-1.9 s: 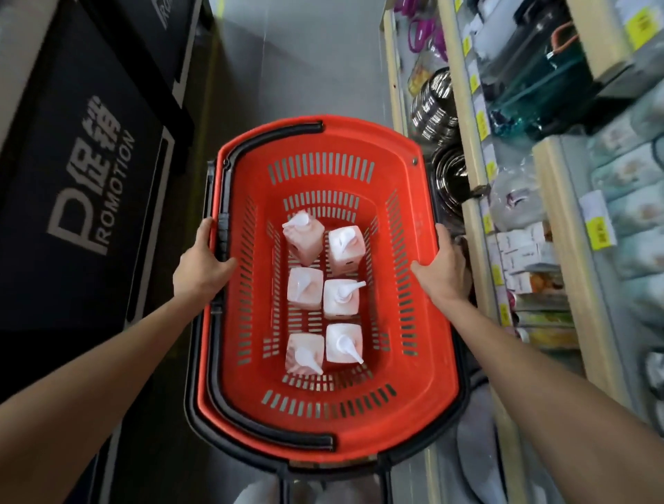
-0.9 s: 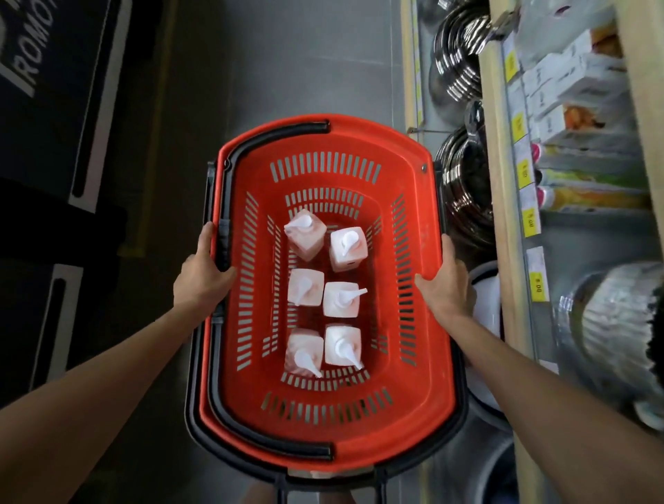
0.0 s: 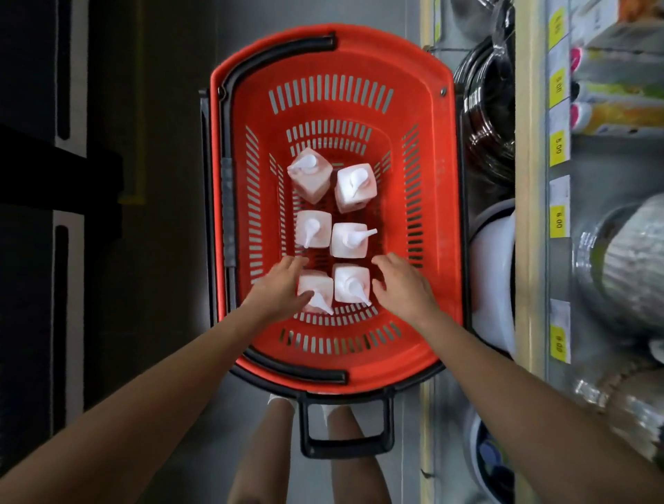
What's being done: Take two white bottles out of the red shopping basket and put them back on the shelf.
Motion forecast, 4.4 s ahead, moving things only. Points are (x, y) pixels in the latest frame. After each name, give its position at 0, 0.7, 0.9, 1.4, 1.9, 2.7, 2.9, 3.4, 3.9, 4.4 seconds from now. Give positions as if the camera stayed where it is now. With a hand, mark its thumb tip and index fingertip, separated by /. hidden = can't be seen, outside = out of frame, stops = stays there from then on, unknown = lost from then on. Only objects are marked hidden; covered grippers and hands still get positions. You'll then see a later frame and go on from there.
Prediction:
white pump bottle: (315, 292) (313, 294) (305, 292) (221, 350) hidden hidden hidden hidden hidden hidden
white pump bottle: (352, 285) (345, 288) (341, 288) (344, 308) hidden hidden hidden hidden hidden hidden
left hand: (313, 289)/(306, 252) (307, 294)/(313, 277) (306, 288)/(307, 265) (233, 289)/(213, 254) unknown
right hand: (375, 278)/(375, 263) (346, 292)/(354, 276) (348, 290)/(357, 270) (359, 293)/(379, 253) unknown

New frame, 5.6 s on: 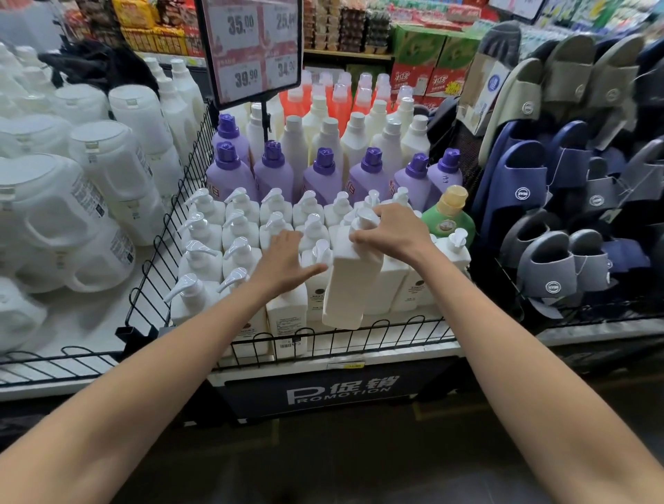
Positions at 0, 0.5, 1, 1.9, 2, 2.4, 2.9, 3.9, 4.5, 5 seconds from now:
white pump bottle: (352, 275) (355, 263) (354, 269) (351, 267) (347, 266) (332, 283) (325, 301) (329, 316) stops
left hand: (322, 264)/(300, 237) (363, 269)/(351, 217) (359, 262)/(360, 218) (352, 276)/(346, 225) (351, 278)/(344, 227) (333, 304)/(335, 259) (310, 330)/(309, 288) (397, 409)/(392, 378) outside outside
right hand: (355, 233)/(381, 231) (354, 220)/(370, 222) (352, 262)/(360, 216) (351, 273)/(352, 225) (347, 276)/(344, 238) (327, 301)/(328, 266) (330, 318)/(327, 287) (418, 412)/(435, 398) outside outside

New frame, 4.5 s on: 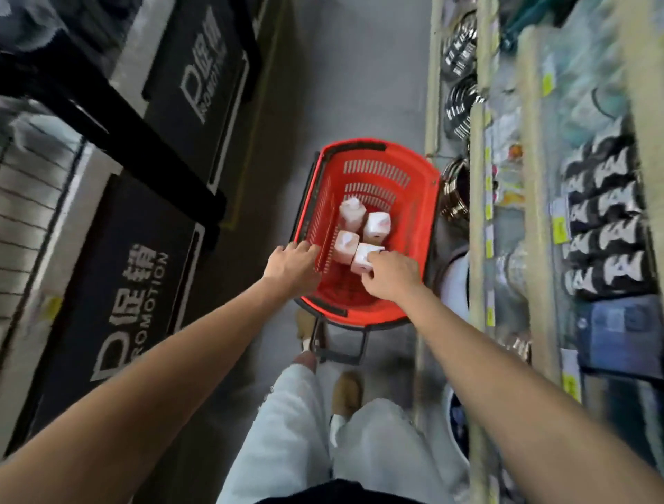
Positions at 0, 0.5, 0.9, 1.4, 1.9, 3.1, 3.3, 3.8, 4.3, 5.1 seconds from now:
white pump bottle: (345, 247) (345, 247) (355, 246) (351, 246) (350, 217) outside outside outside outside outside
white pump bottle: (366, 259) (366, 259) (369, 251) (369, 252) (380, 219) outside outside outside outside outside
left hand: (318, 267)/(314, 251) (359, 244)/(357, 223) (352, 242)/(356, 234) (347, 243)/(350, 233) (344, 207)/(346, 193) outside outside outside outside outside
right hand: (364, 271)/(371, 263) (372, 250)/(380, 239) (371, 259)/(375, 251) (375, 258)/(379, 254) (386, 210)/(395, 208) outside outside outside outside outside

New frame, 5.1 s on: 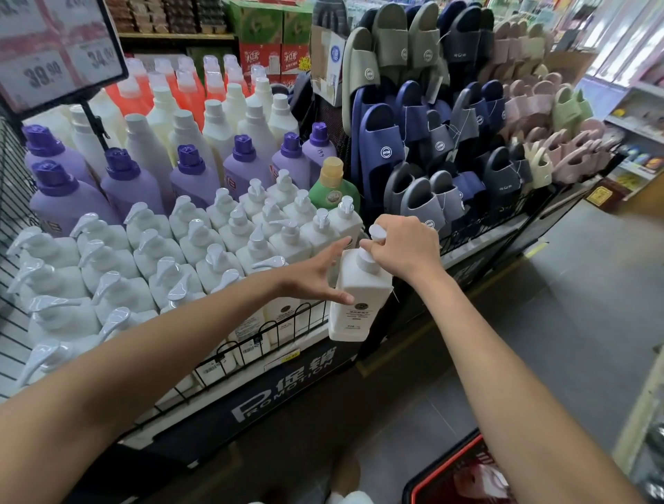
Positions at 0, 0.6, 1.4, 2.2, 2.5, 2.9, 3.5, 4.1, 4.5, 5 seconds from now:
white pump bottle: (360, 293) (364, 257) (322, 249) (320, 269) (315, 277) (312, 273) (305, 279) stops
white pump bottle: outside outside outside outside outside outside outside outside outside (496, 486)
left hand: (354, 303)/(348, 239) (384, 251)/(362, 209) (342, 250)/(309, 218) (326, 278)/(304, 252) (318, 281)/(302, 264) (317, 287)/(299, 270) (433, 356)/(425, 326) outside outside/(514, 493) (489, 503)/(476, 462)
right hand: (362, 236)/(377, 234) (378, 183)/(416, 140) (322, 246)/(319, 209) (319, 280)/(313, 255) (316, 282)/(312, 261) (319, 290)/(326, 264) (447, 368)/(456, 348) outside outside outside

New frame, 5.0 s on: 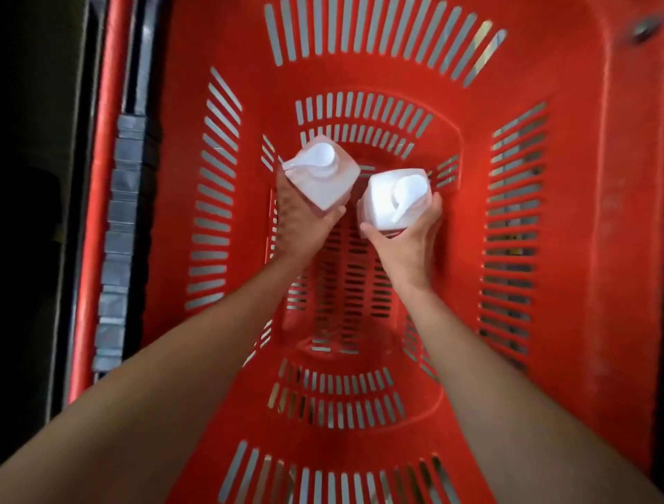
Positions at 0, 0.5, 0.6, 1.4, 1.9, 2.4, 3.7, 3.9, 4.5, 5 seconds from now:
white pump bottle: (322, 177) (333, 196) (333, 203) hidden hidden hidden hidden hidden hidden hidden
white pump bottle: (395, 202) (392, 216) (399, 225) hidden hidden hidden hidden hidden hidden hidden
left hand: (343, 207)/(282, 168) (350, 223)/(326, 200) (352, 231)/(317, 201) unknown
right hand: (360, 225)/(432, 198) (379, 220)/(427, 198) (382, 230)/(432, 205) unknown

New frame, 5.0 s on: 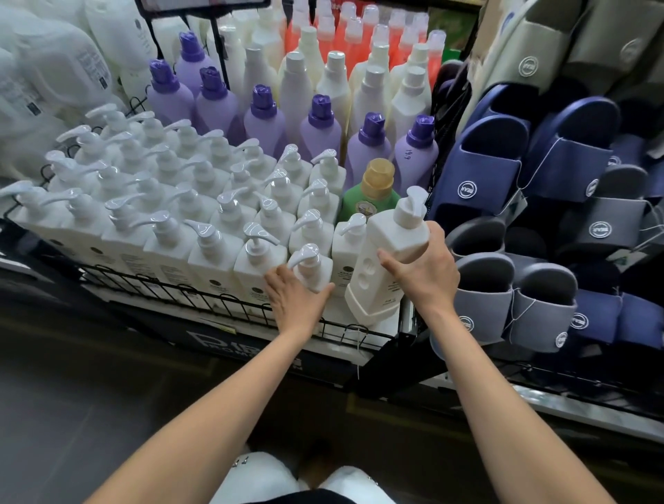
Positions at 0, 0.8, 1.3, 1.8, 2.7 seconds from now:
white pump bottle: (309, 279) (301, 289) stops
white pump bottle: (386, 262) (376, 255) (375, 263) (356, 285) (344, 285)
left hand: (331, 284)/(286, 269) (391, 273)/(366, 202) (382, 281)/(382, 213) (342, 290)/(356, 243) (319, 273)/(327, 261)
right hand: (377, 251)/(414, 231) (360, 247)/(405, 228) (376, 275)/(380, 237) (345, 296)/(362, 254) (341, 299)/(347, 266)

